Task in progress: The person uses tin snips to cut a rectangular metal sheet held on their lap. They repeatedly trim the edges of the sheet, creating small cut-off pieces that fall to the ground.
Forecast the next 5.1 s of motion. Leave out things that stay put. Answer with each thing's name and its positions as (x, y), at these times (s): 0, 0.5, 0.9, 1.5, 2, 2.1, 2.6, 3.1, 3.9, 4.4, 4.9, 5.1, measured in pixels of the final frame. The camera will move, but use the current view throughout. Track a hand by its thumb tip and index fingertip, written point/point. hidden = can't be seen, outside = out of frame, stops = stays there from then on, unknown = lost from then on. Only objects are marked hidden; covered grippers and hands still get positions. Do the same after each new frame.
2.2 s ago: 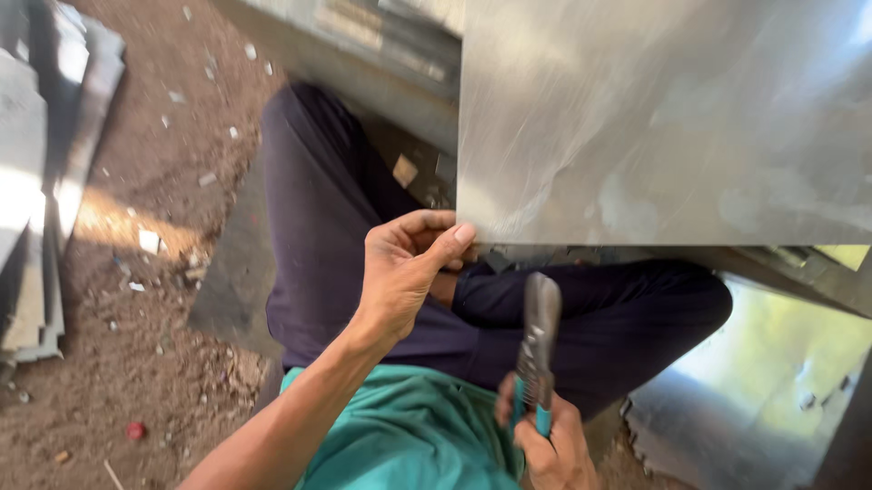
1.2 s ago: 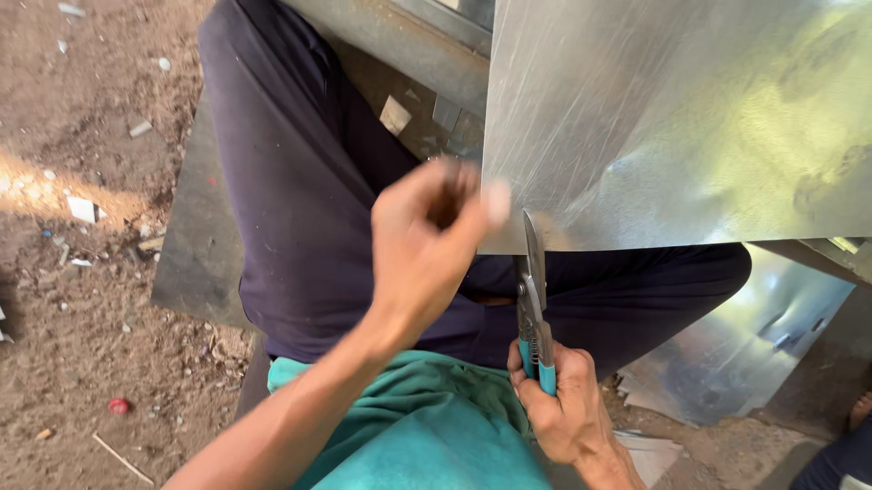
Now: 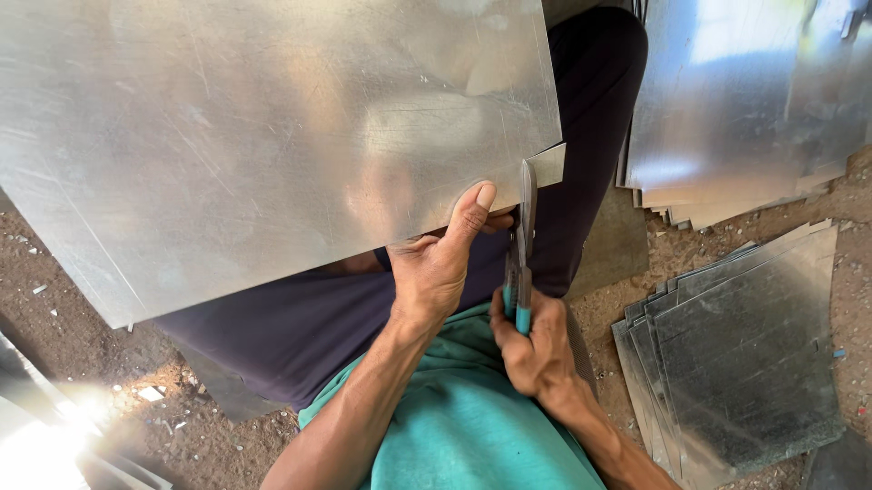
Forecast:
tin snips with teal handles: (522, 252) (514, 265) (464, 302) (417, 288) (456, 306) (514, 293) (539, 259) (553, 242) (472, 299) (423, 297) (443, 297) (469, 302)
rectangular metal sheet: (286, 136) (232, 152) (380, 105) (379, 118) (347, 154) (265, 150) (302, 134) (264, 134) (393, 93) (365, 131) (372, 152) (389, 122)
left hand: (486, 194)/(486, 178) (385, 241)/(383, 234) (289, 272)/(300, 251) (317, 281)/(323, 261) (223, 215)/(273, 225) (331, 216)/(355, 259) (504, 195)/(503, 184) (473, 158)/(452, 149) (278, 260)/(301, 258) (307, 289)/(314, 267) (258, 199)/(288, 223) (269, 212)/(295, 204)
right hand: (504, 318)/(503, 315) (527, 334)/(528, 324) (496, 392)/(472, 356) (446, 375)/(420, 336) (479, 362)/(466, 343) (523, 371)/(495, 330) (517, 349)/(497, 302) (566, 304)/(574, 300) (494, 383)/(477, 351) (448, 393)/(424, 345) (463, 372)/(465, 373) (512, 361)/(497, 349)

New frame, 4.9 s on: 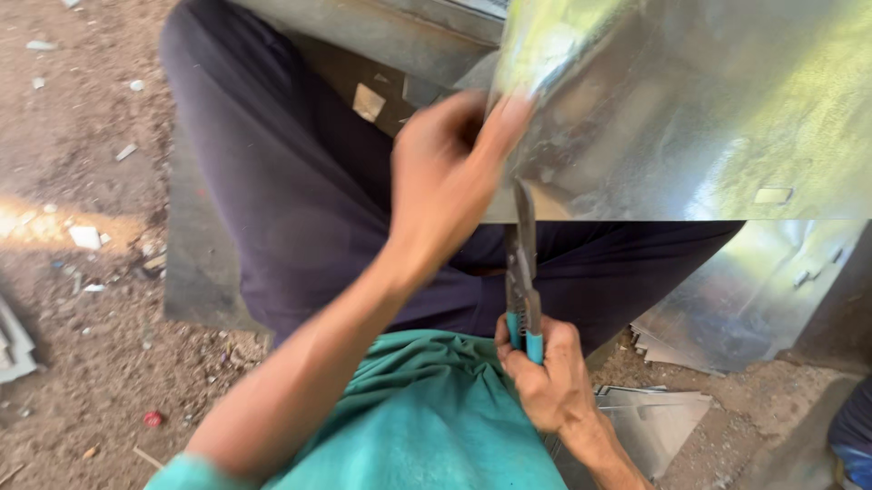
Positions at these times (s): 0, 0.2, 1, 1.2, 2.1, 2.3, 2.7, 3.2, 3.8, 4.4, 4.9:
tin snips with teal handles: (523, 276) (542, 294) (592, 270) (595, 264) (582, 260) (566, 290) (506, 280) (491, 259) (563, 304) (618, 264) (610, 265)
rectangular metal sheet: (688, 109) (643, 101) (368, 51) (367, 61) (340, 29) (386, 59) (615, 78) (629, 80) (605, 97) (397, 50) (389, 31)
left hand: (531, 81)/(508, 123) (500, 101)/(507, 111) (628, 198)/(611, 193) (636, 189)/(620, 180) (533, 241)/(509, 183) (195, 33)/outside (421, 170)/(428, 159) (437, 179)/(441, 174) (520, 79)/(508, 155) (630, 204)/(624, 189) (644, 190)/(638, 177)
right hand: (507, 351)/(504, 353) (560, 364)/(542, 347) (554, 356)/(542, 300) (557, 339)/(549, 283) (565, 331)/(560, 321) (558, 352)/(551, 351) (507, 379)/(481, 329) (485, 356)/(463, 305) (563, 371)/(534, 334) (569, 332)/(568, 282) (584, 303)/(586, 293)

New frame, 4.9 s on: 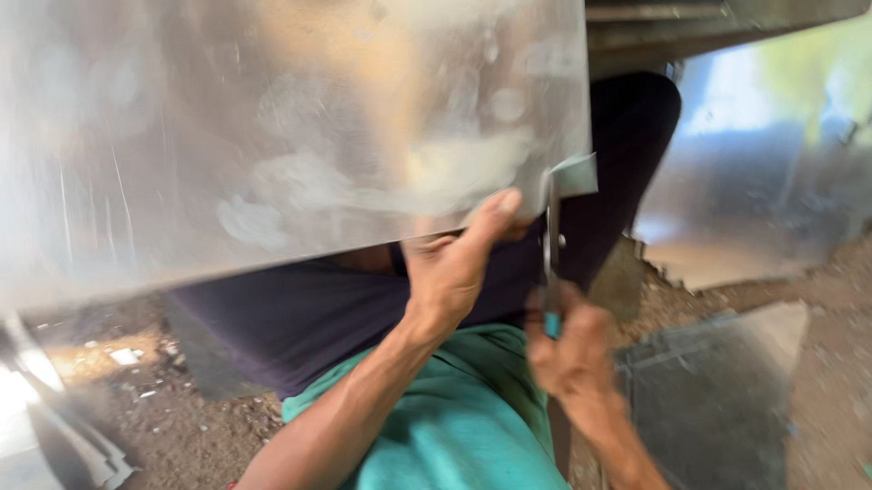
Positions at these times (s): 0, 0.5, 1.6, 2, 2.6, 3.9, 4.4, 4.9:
tin snips with teal handles: (552, 259) (536, 294) (529, 266) (518, 265) (389, 260) (524, 239) (525, 234) (522, 247)
rectangular metal sheet: (286, 129) (230, 111) (749, 149) stops
rectangular metal sheet: hidden (667, 4) outside outside (285, 29) (309, 83) (323, 78) (271, 89)
left hand: (507, 200)/(505, 186) (391, 232)/(383, 213) (168, 28)/outside (244, 239)/(255, 223) (255, 241)/(273, 223) (484, 160)/(483, 148) (493, 146)/(478, 124) (313, 187)/(302, 157)
right hand: (539, 305)/(540, 294) (524, 360)/(515, 351) (533, 321)/(519, 317) (519, 330)/(506, 316) (410, 350)/(382, 297) (495, 333)/(479, 279) (512, 302)/(510, 292) (525, 314)/(522, 309)

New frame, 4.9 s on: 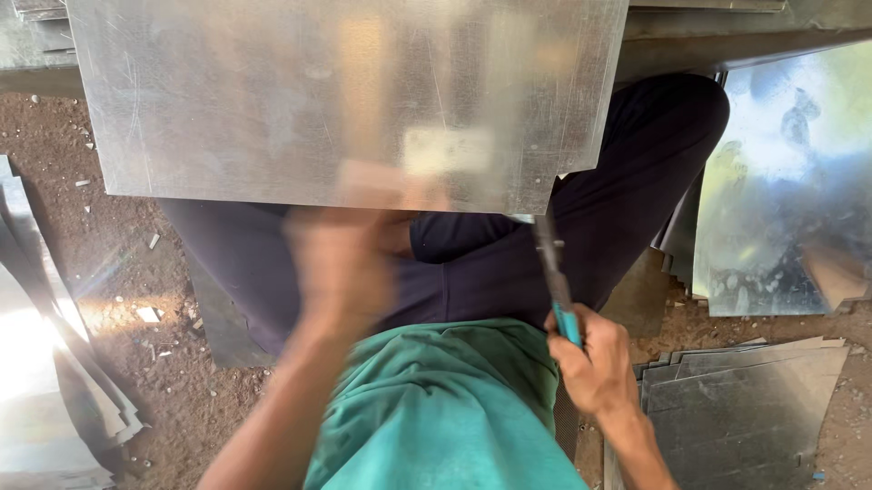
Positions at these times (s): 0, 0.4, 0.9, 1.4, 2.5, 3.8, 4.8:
tin snips with teal handles: (555, 275) (483, 297) (455, 278) (483, 285) (576, 274) (439, 277) (536, 269)
rectangular metal sheet: (347, 102) (501, 87) (481, 104) (482, 113) (378, 72) (444, 86) (343, 97)
left hand: (373, 201)/(365, 171) (344, 230)/(358, 220) (369, 234)/(380, 219) (342, 129)/(366, 169) (548, 190)/(538, 179) (342, 238)/(352, 221) (516, 193)/(518, 183)
right hand: (552, 343)/(548, 336) (500, 391)/(474, 346) (460, 370)/(436, 323) (497, 364)/(486, 346) (572, 323)/(585, 307) (452, 371)/(426, 321) (511, 354)/(496, 307)

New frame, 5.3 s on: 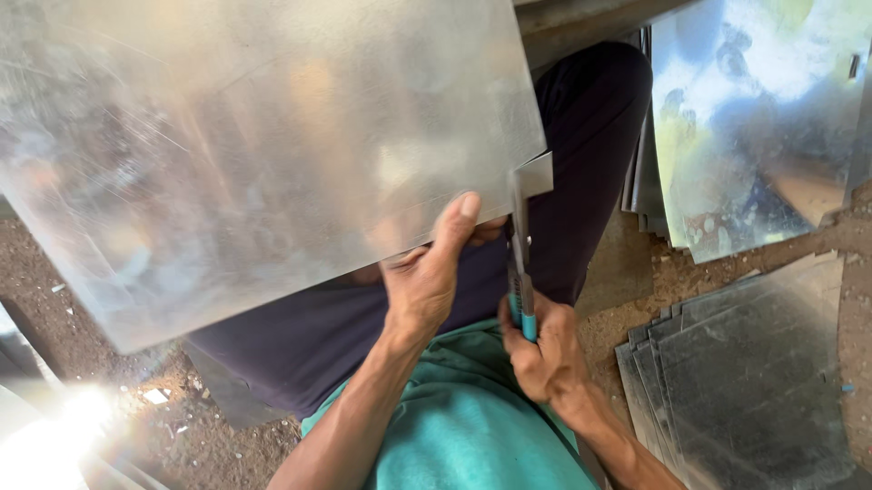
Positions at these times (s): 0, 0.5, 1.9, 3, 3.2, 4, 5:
tin snips with teal handles: (520, 259) (509, 265) (435, 308) (532, 266) (557, 293) (516, 291) (506, 278)
rectangular metal sheet: (272, 147) (270, 144) (480, 62) (262, 133) (239, 131) (722, 95) (720, 105)
rectangular metal sheet: hidden hidden hidden hidden hidden outside (286, 13)
left hand: (455, 204)/(460, 194) (273, 272)/(248, 239) (236, 211)/(264, 218) (472, 183)/(464, 181) (503, 213)/(487, 198) (707, 186)/(683, 177) (192, 253)/(193, 238)
right hand: (523, 331)/(514, 324) (520, 338)/(517, 332) (471, 380)/(452, 359) (550, 320)/(554, 307) (552, 335)/(549, 330) (530, 346)/(524, 343) (512, 340)/(497, 325)

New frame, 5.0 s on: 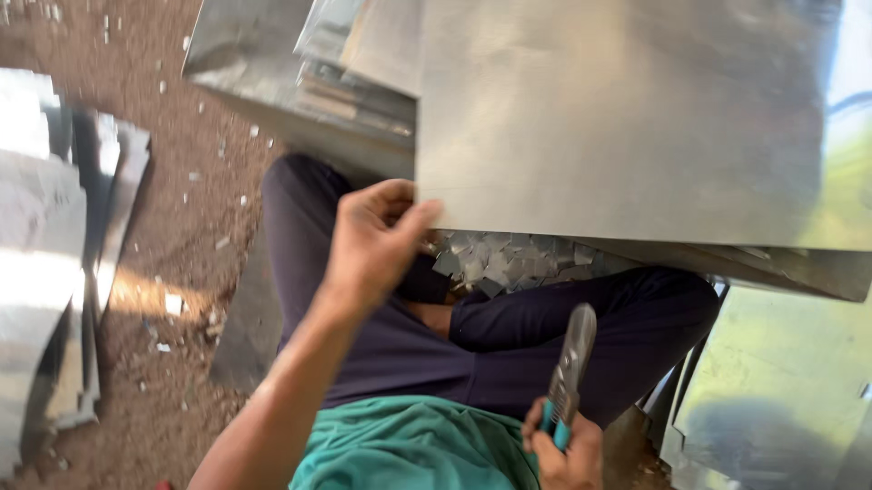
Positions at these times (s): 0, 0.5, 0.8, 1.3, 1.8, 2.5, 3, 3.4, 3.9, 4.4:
tin snips with teal handles: (568, 381) (500, 322) (499, 311) (509, 308) (584, 337) (578, 329) (555, 342) (500, 345) (496, 312) (513, 315)
rectangular metal sheet: (640, 120) (606, 136) (584, 143) (590, 149) (496, 138) (481, 129) (474, 122) (616, 150) (580, 154) (598, 159)
left hand: (441, 200)/(431, 188) (453, 232)/(461, 226) (451, 235)/(459, 230) (461, 127)/(449, 180) (608, 248)/(609, 247) (596, 227)/(586, 227) (404, 139)/(417, 129) (442, 230)/(448, 223) (453, 237)/(458, 233) (496, 149)/(479, 195)
right hand: (542, 435)/(533, 414) (489, 407)/(473, 351) (485, 385)/(472, 343) (512, 379)/(506, 373) (545, 406)/(538, 355) (568, 375)/(575, 369) (548, 401)/(545, 399) (496, 419)/(475, 374) (484, 390)/(471, 348) (503, 382)/(502, 377)

